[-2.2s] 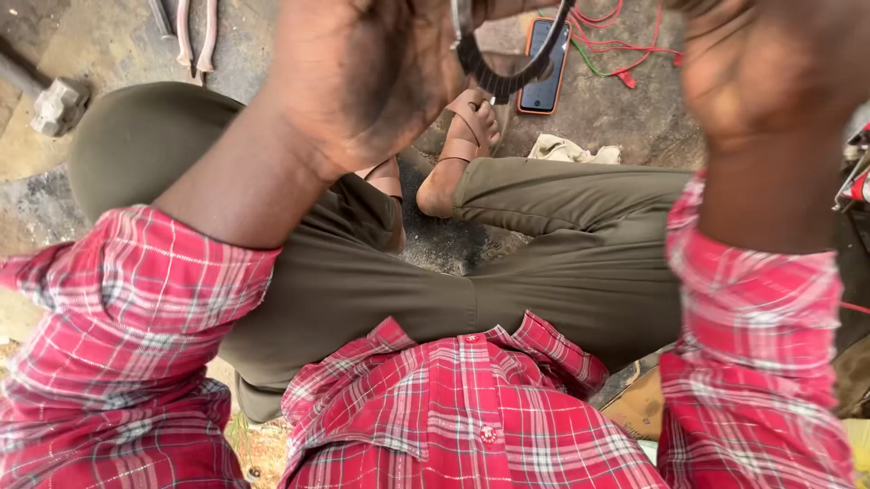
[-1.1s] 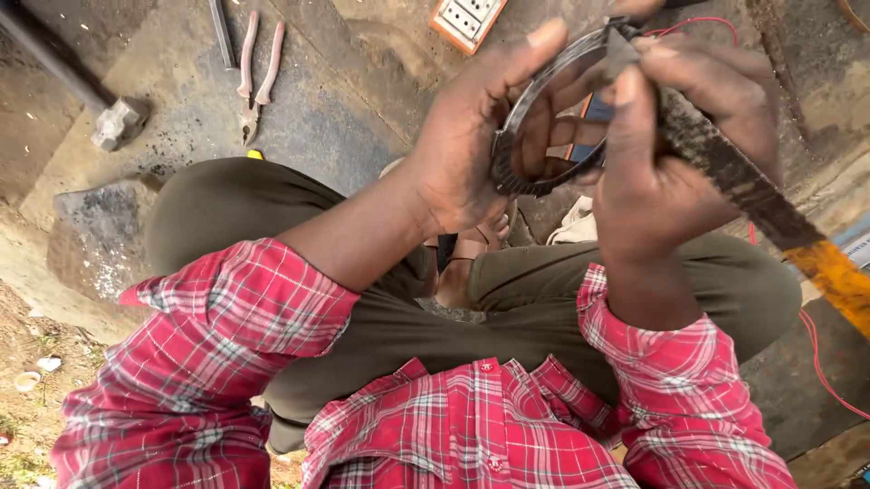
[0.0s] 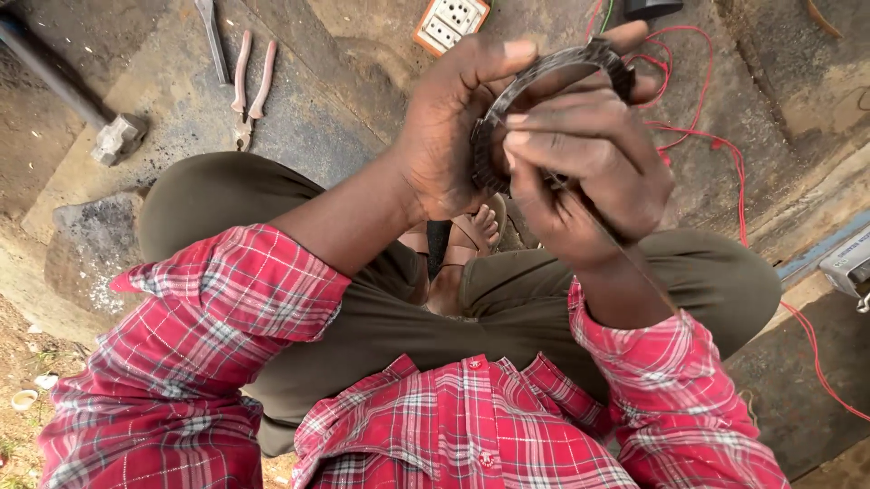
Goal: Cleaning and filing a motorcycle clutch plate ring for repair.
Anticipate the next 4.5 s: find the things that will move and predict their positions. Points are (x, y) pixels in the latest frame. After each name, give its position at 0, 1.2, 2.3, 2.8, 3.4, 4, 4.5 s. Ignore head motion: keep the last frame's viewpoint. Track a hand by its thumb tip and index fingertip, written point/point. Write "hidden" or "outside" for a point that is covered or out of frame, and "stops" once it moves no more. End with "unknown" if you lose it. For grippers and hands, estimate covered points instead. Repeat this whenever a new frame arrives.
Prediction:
black clutch plate ring: (551, 120) (557, 132) (557, 124) (560, 119) (556, 118) (554, 107) (552, 87)
orange and black hacksaw blade: (646, 278) (722, 255) (685, 256) (707, 230) (704, 237) (712, 227) (649, 180)
left hand: (516, 45)/(561, 91) (556, 43)/(612, 75) (527, 50)/(576, 102) (532, 40)/(581, 80) (533, 42)/(577, 84) (513, 34)/(548, 81) (479, 21)/(578, 48)
right hand: (533, 124)/(548, 128) (593, 82)/(617, 85) (572, 100)/(593, 96) (572, 103)/(592, 97) (566, 110)/(587, 104) (580, 92)/(598, 86) unknown

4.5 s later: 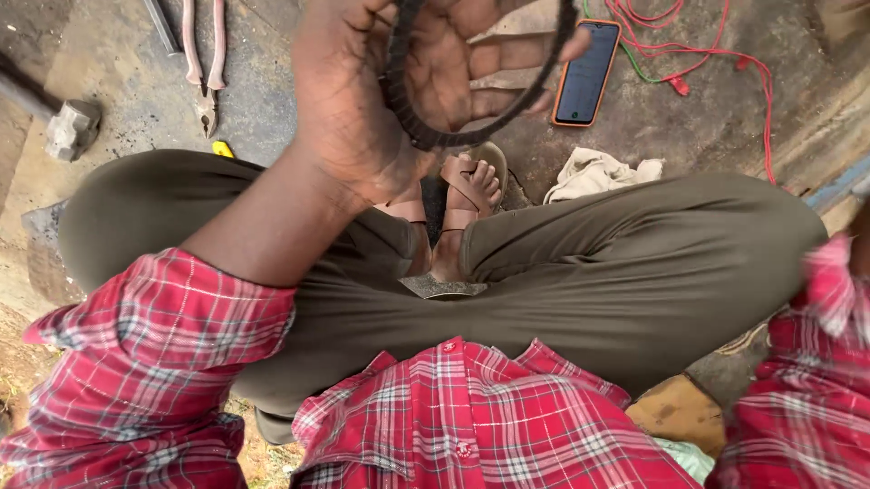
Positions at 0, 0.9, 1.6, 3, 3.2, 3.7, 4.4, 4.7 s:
black clutch plate ring: (478, 48) (485, 21) (482, 24) (483, 25) (481, 28) (483, 31) (538, 16) (604, 67)
orange and black hacksaw blade: (636, 130) (607, 86) (592, 94) (593, 95) (595, 93) (614, 77) (839, 75) (828, 122)

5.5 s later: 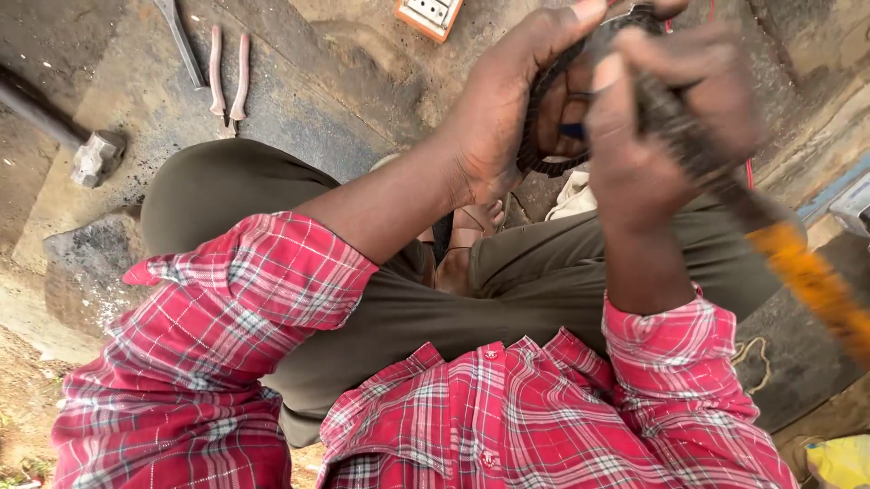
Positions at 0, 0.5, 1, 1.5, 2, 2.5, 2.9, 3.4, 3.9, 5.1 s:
black clutch plate ring: (585, 92) (577, 92) (565, 92) (567, 95) (565, 94) (563, 95) (566, 94) (575, 95) (582, 95) (575, 109)
orange and black hacksaw blade: (748, 211) (704, 220) (718, 210) (749, 182) (720, 196) (721, 190) (715, 202) (728, 210) (732, 210) (723, 213)
left hand: (570, 10)/(628, 37) (546, 3)/(582, 69) (548, 14)/(582, 62) (547, 6)/(586, 48) (542, 13)/(599, 40) (538, 13)/(579, 54) (548, 14)/(595, 50) (557, 17)/(610, 44) (571, 23)/(641, 38) (566, 36)/(631, 44)
right hand: (613, 48)/(636, 45) (608, 57)/(627, 49) (593, 54)/(617, 47) (598, 50)/(609, 45) (584, 59)/(602, 53) (584, 65)/(597, 62) (581, 72)/(593, 72) (592, 81)/(607, 75) (598, 83)/(611, 81) (588, 90)/(603, 86)

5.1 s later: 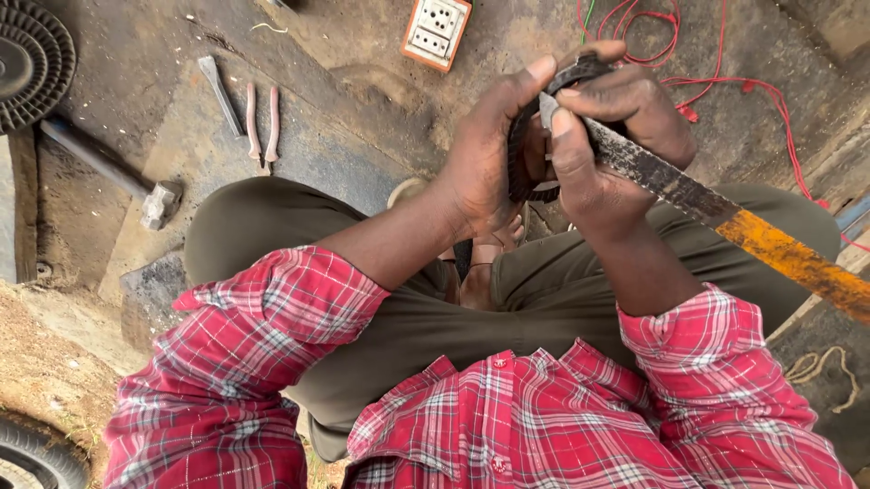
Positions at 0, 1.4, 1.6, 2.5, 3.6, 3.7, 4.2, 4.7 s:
black clutch plate ring: (557, 125) (557, 118) (555, 117) (554, 117) (537, 95) (537, 97) (548, 97) (539, 92)
orange and black hacksaw blade: (712, 211) (712, 203) (691, 218) (707, 213) (708, 180) (728, 169) (700, 187) (686, 190)
left hand: (535, 61)/(605, 57) (532, 54)/(603, 44) (531, 51)/(604, 49) (528, 53)/(598, 50) (496, 45)/(547, 79) (504, 33)/(569, 51) (506, 36)/(571, 54) (503, 30)/(562, 51)
right hand: (562, 108)/(577, 101) (559, 104)/(574, 94) (558, 100)/(573, 93) (563, 95)/(582, 84) (564, 56)/(579, 50) (570, 56)/(585, 50) (554, 60)/(571, 57) (538, 64)/(555, 58)

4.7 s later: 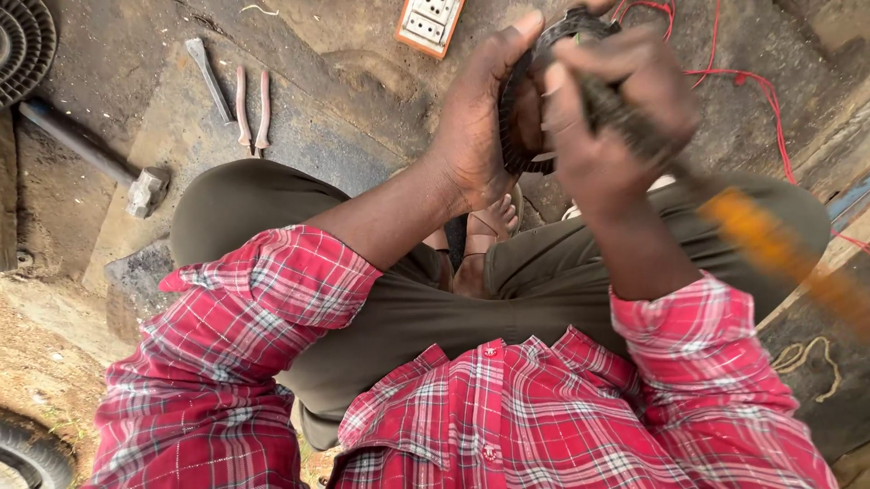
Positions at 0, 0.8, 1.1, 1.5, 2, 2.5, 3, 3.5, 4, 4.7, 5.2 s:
black clutch plate ring: (552, 92) (546, 65) (481, 65) (469, 63) (478, 61) (482, 53) (569, 76) (537, 89) (505, 100) (508, 91) (513, 91)
orange and black hacksaw blade: (696, 190) (622, 135) (612, 127) (600, 119) (591, 118) (708, 56) (699, 89) (678, 164) (648, 122) (619, 126) (654, 120)
left hand: (520, 29)/(575, 54) (478, 8)/(570, 22) (414, 20)/(498, 31) (409, 26)/(475, 37) (421, 24)/(483, 38) outside/(503, 23) (532, 4)/(603, 18) (503, 17)/(575, 14) (470, 39)/(530, 10) (466, 40)/(517, 4) (480, 23)/(543, 0)
right hand: (554, 64)/(572, 58) (702, 84)/(709, 65) (680, 113)/(680, 91) (619, 131)/(625, 126) (615, 122)/(625, 118) (689, 67)/(675, 68) unknown

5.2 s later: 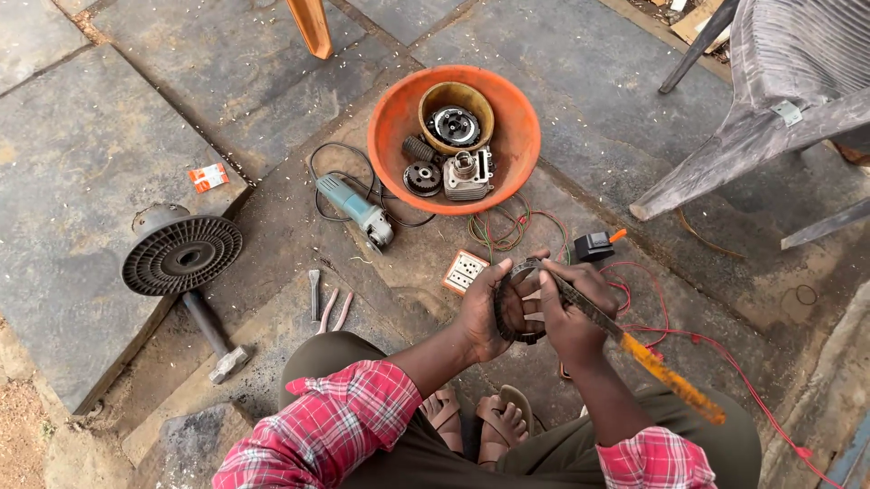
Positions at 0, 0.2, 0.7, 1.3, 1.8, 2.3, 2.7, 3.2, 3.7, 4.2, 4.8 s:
black clutch plate ring: (525, 300) (526, 302) (529, 301) (547, 294) (559, 305) (553, 290) (549, 302) (553, 307) (559, 309) (556, 314) (552, 316)
orange and black hacksaw blade: (617, 333) (607, 342) (607, 362) (697, 350) (698, 356) (812, 334) (717, 350) (709, 353) (778, 339) (688, 370) (694, 368)
left hand: (505, 259)/(546, 254) (508, 260)/(549, 259) (515, 260)/(558, 259) (528, 252)/(564, 277) (541, 256)/(578, 284) (535, 260)/(545, 283) (524, 279)/(517, 310) (533, 288)/(525, 316) (545, 288)/(540, 319) (545, 303)/(535, 326) (532, 298)/(534, 318)
right hand: (534, 279)/(537, 268) (532, 283)/(536, 272) (539, 283)/(543, 275) (584, 291)/(590, 289) (598, 297)/(599, 303) (766, 326)/(753, 314) (678, 320)/(670, 308) (674, 320)/(662, 306) (729, 310)/(715, 311) (678, 333)/(674, 326) (666, 332)/(668, 328)

